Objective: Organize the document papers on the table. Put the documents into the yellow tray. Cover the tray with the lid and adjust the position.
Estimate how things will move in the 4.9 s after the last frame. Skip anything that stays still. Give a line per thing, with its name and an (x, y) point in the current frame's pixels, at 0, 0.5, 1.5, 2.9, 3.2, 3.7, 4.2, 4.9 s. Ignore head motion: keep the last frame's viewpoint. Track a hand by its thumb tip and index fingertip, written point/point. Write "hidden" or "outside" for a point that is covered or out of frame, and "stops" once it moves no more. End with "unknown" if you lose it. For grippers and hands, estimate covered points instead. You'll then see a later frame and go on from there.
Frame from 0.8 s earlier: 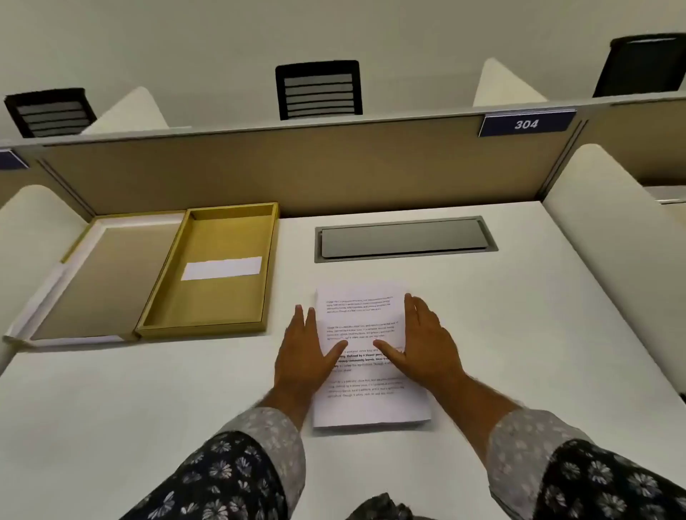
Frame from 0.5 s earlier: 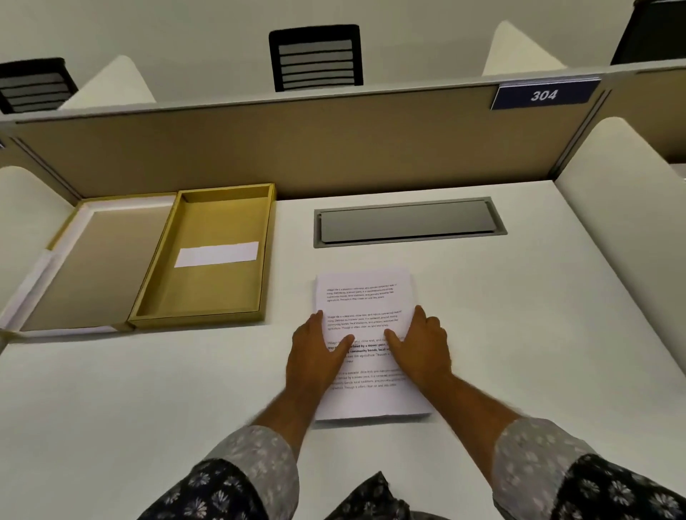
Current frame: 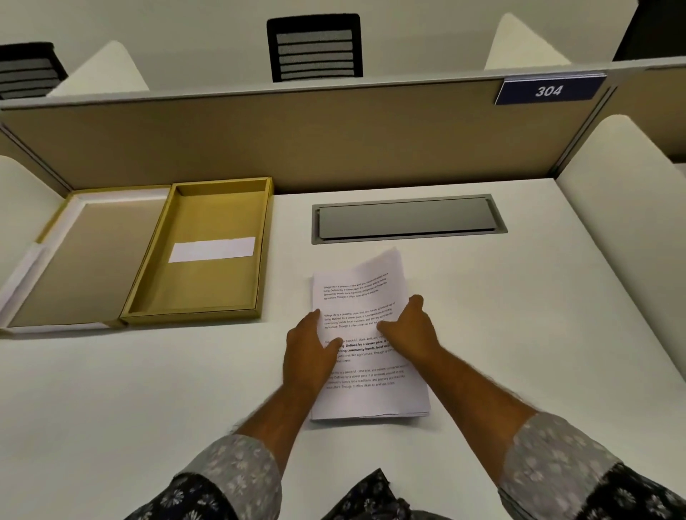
stack of printed white papers: (366, 338) (364, 338) (384, 341) (201, 246) (194, 247) (160, 248) (160, 248) hidden
yellow box lid with white panel: (88, 259) (88, 259) (88, 259) (88, 259) (88, 259) (90, 260) (122, 221) (196, 249)
left hand: (340, 338)/(314, 311) (335, 340)/(306, 309) (359, 384)/(355, 365) (178, 279)/(175, 268) (128, 291)/(117, 285) (69, 322)/(72, 332) (87, 324)/(57, 305) (131, 325)/(131, 306)
right hand: (378, 324)/(401, 308) (393, 329)/(393, 307) (432, 381)/(425, 353) (233, 274)/(240, 263) (221, 270)/(245, 262) (166, 293)/(179, 285) (92, 259)/(97, 264) (236, 299)/(233, 301)

